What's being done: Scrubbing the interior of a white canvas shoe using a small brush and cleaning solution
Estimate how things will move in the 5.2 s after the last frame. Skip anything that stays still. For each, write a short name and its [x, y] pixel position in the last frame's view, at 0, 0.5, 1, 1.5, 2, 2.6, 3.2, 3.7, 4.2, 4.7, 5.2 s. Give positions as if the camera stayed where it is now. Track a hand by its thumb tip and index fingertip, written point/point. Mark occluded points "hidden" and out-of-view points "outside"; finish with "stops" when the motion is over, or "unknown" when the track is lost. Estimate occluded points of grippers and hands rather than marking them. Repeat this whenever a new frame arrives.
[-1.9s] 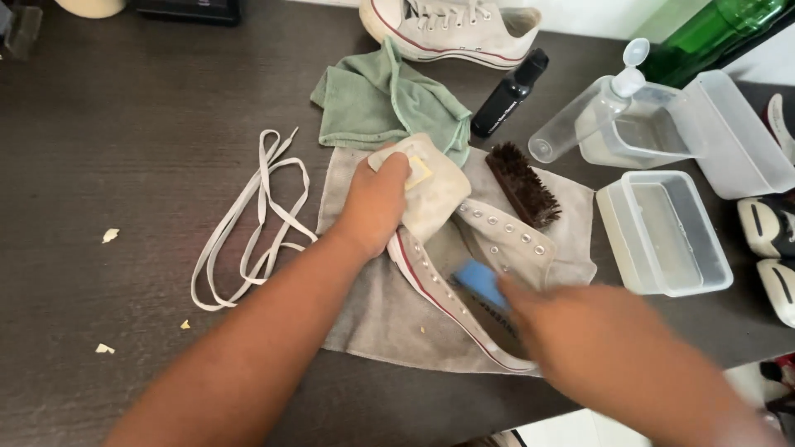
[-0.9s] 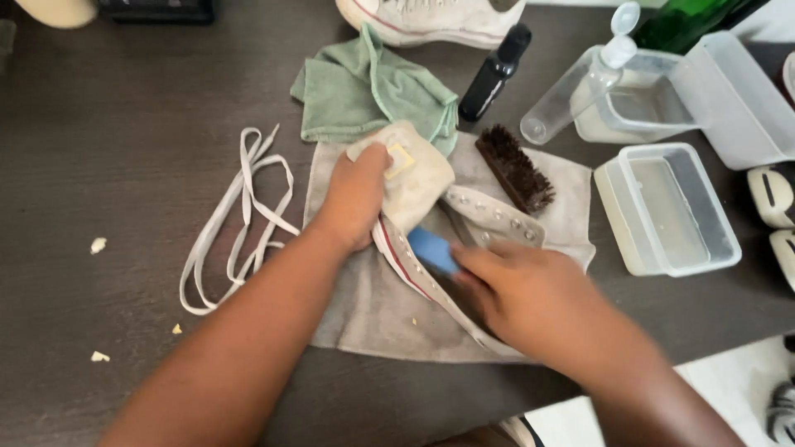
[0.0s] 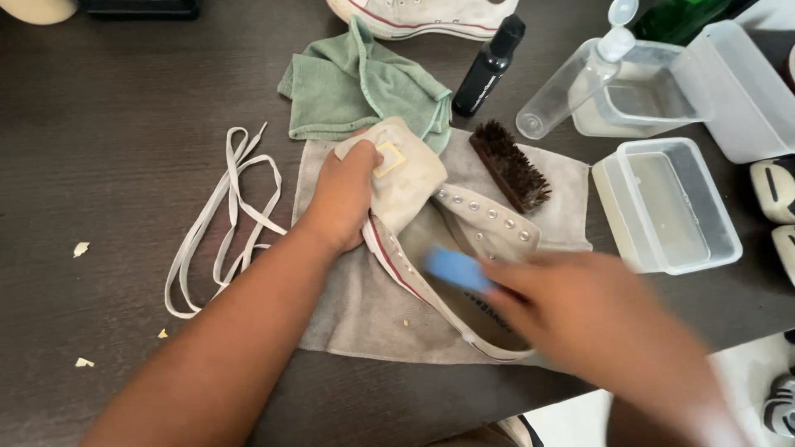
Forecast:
unlaced white canvas shoe: [440, 248] [440, 249] [449, 252] [445, 252] [445, 254] [464, 266] [475, 254] [462, 251] [429, 219] [425, 215] [427, 205]
small blue and red brush: [479, 278] [471, 270] [507, 302] [455, 252] [462, 261] [494, 257] [502, 246] [449, 253] [416, 231] [409, 220] [446, 258]
left hand: [376, 159]/[376, 163] [367, 147]/[365, 110] [409, 169]/[420, 147] [412, 169]/[416, 148] [410, 170]/[413, 149] [414, 159]/[422, 129] [480, 261]/[460, 237] [449, 262]/[438, 244] [401, 239]/[408, 225] [423, 251]/[406, 214] [446, 289]/[459, 247]
right hand: [492, 300]/[477, 278] [494, 296]/[471, 261] [519, 332]/[523, 327] [464, 274]/[466, 268] [474, 289]/[477, 287] [512, 284]/[477, 254] [546, 281]/[517, 226] [489, 269]/[492, 239] [464, 234]/[456, 222] [457, 239]/[452, 213] [462, 239]/[454, 209]

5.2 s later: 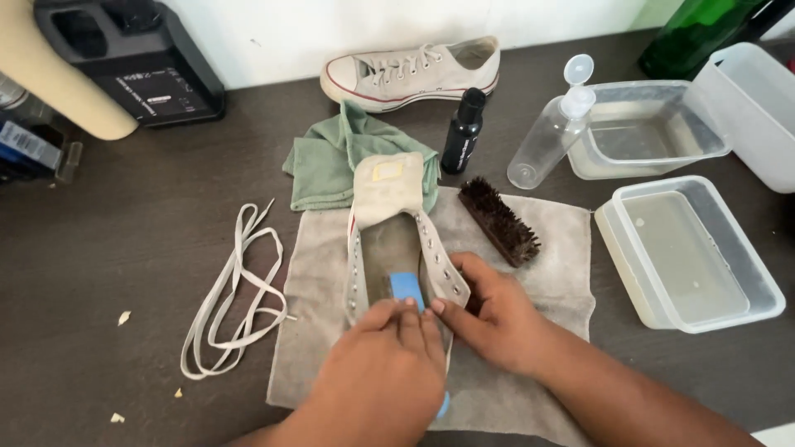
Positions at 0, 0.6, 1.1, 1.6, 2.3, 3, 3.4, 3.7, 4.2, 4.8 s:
small blue and red brush: [416, 323] [411, 313] [408, 286] [410, 295] [402, 272] [420, 308] [403, 257] [420, 294] [417, 288] [407, 265]
left hand: [417, 354]/[429, 312] [415, 350]/[426, 310] [396, 304]/[404, 283] [393, 310]/[401, 298] [393, 307]/[401, 289] [418, 346]/[434, 294] [395, 295]/[408, 268] [409, 315]/[420, 285] [401, 317]/[412, 286] [395, 295]/[408, 252]
right hand: [436, 302]/[431, 271] [448, 296]/[437, 277] stops

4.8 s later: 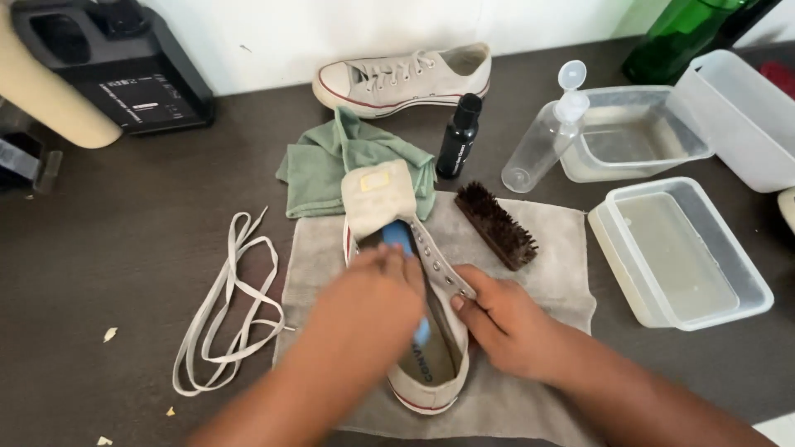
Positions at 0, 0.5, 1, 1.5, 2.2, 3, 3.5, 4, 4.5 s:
small blue and red brush: [407, 271] [422, 315] [420, 307] [402, 275] [406, 280] [414, 282] [415, 289] [403, 267] [407, 315]
left hand: [396, 302]/[408, 258] [402, 338]/[420, 300] [419, 348]/[417, 303] [384, 297]/[405, 271] [385, 311]/[413, 261] [397, 302]/[410, 272] [409, 316]/[417, 266] [398, 284]/[398, 239] [385, 335]/[398, 338]

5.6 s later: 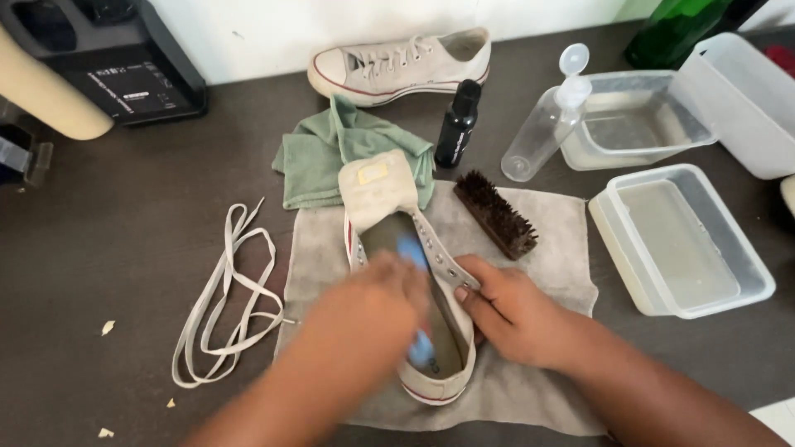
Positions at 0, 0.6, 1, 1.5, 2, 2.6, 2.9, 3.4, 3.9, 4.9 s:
unlaced white canvas shoe: [407, 273] [410, 280] [404, 305] [399, 309] [399, 309] [401, 306] [405, 304] stops
small blue and red brush: [416, 296] [404, 276] [355, 233] [355, 240] [471, 282] [446, 251] [424, 258] [421, 271] [401, 270] [393, 333]
left hand: [401, 316]/[413, 279] [394, 294]/[409, 255] [361, 230]/[375, 222] [326, 262]/[334, 234] [442, 329]/[452, 311] [384, 287]/[331, 245] [360, 292]/[341, 298] [348, 281]/[337, 299] [349, 281]/[326, 299] [360, 279]/[334, 293]
right hand: [459, 291]/[444, 284] [457, 296]/[444, 265] [476, 283]/[461, 244] [483, 264]/[479, 236] [462, 358]/[450, 248] [458, 275]/[438, 213] [418, 276]/[418, 242] [416, 288]/[418, 264] [391, 280]/[392, 272] [350, 313]/[374, 301]

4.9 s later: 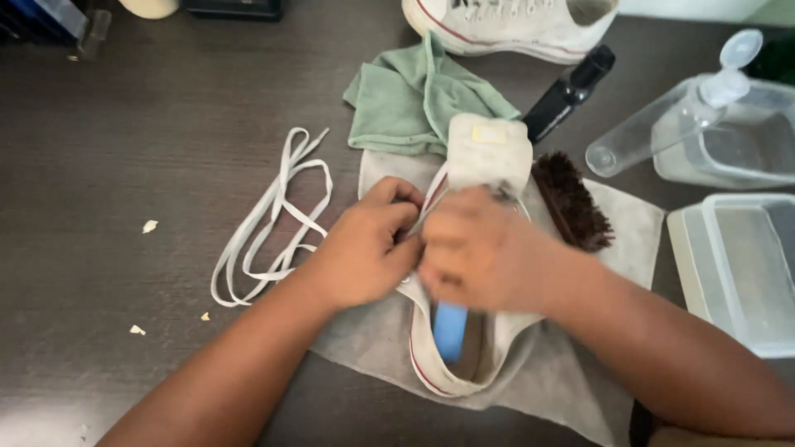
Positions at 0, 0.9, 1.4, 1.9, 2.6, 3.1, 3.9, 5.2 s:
small blue and red brush: [457, 300] [459, 297] [474, 235] [464, 263] [468, 255] [468, 252] [451, 322] [486, 253]
right hand: [416, 270]/[441, 263] [425, 267]/[453, 276] [462, 186]/[478, 201] [491, 197]/[489, 232] [482, 188]/[489, 228] [471, 200]/[482, 230] [420, 276]/[445, 289] [459, 207]/[488, 231]

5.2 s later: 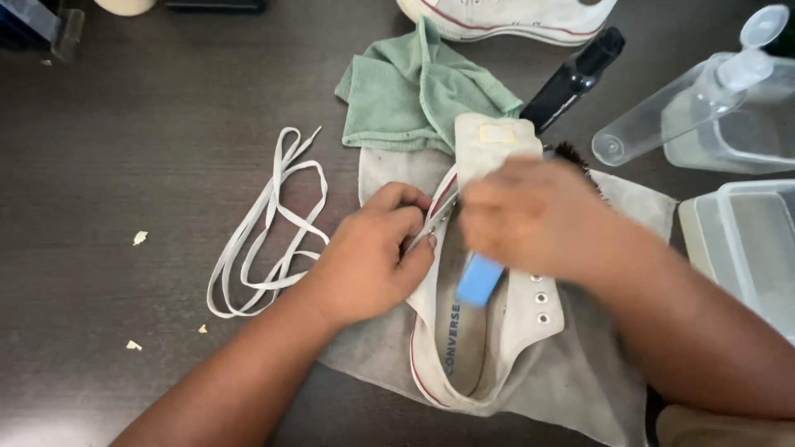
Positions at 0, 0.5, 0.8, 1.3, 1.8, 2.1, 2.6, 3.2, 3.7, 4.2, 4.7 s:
small blue and red brush: [488, 261] [469, 333] [562, 232] [627, 227] [701, 209] [714, 206] [652, 231] [635, 241] stops
small black cleaner bottle: [569, 83] [569, 83] [569, 83] [569, 83] [569, 83] [576, 88] [622, 71] [595, 93] [615, 84] [637, 78] [658, 74]
left hand: [426, 242]/[402, 253] [428, 247]/[404, 255] [428, 248]/[395, 256] [436, 219]/[424, 208] [569, 91]/[555, 32] [608, 91]/[594, 48] [666, 107]/[669, 36] [619, 134]/[661, 82] [623, 117]/[705, 90] [642, 97]/[730, 110] [682, 88]/[745, 119]
right hand: [459, 213]/[490, 236] [428, 301]/[460, 321] [564, 151]/[610, 199] [624, 255]/[623, 222] [714, 223]/[689, 191] [728, 221]/[707, 187] [676, 243]/[652, 204] [654, 253]/[630, 208] [657, 251]/[631, 207] [659, 244]/[626, 212] [660, 244]/[629, 219]

